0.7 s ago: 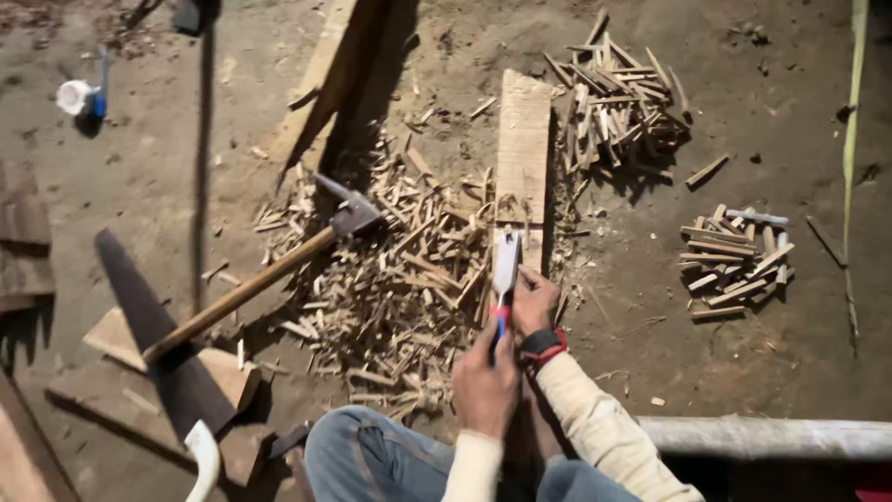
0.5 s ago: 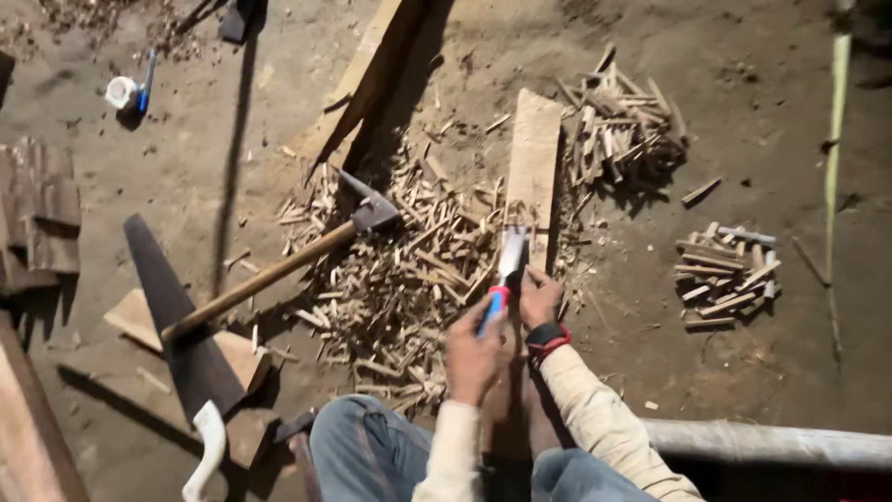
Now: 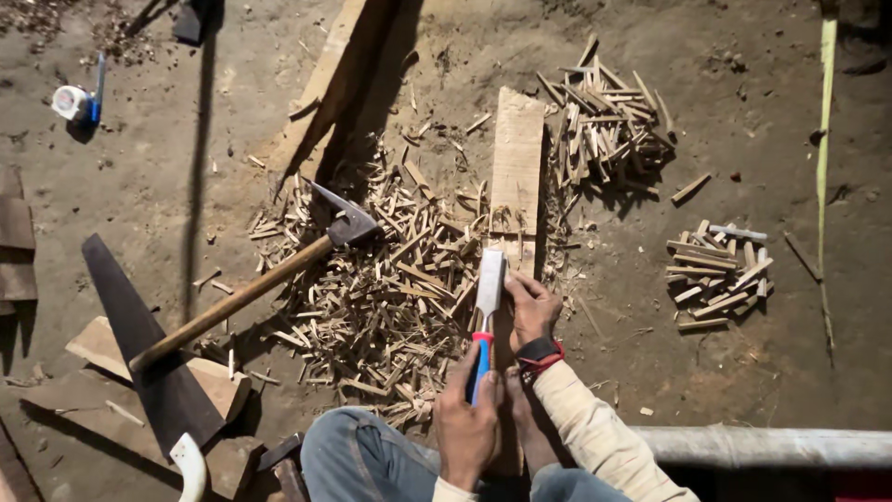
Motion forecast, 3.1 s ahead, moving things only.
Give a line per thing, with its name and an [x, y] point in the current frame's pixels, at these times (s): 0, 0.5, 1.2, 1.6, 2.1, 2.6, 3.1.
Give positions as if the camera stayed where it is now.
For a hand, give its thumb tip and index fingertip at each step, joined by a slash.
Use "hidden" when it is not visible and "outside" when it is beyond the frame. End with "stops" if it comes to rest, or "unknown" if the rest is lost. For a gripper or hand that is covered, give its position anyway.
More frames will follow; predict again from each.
chisel with blue and red handle: [485, 321] [495, 299] [497, 343] stops
small wooden peg: [506, 269] hidden hidden hidden [722, 200] [731, 147] [731, 147]
left hand: [487, 373]/[472, 343] [499, 347]/[487, 324] [507, 391]/[484, 357] stops
right hand: [507, 268]/[507, 259] [506, 277]/[510, 268] [710, 308]/[729, 299] [699, 300]/[714, 310] [707, 242]/[720, 233] [704, 273]/[706, 255] [697, 288]/[720, 273]

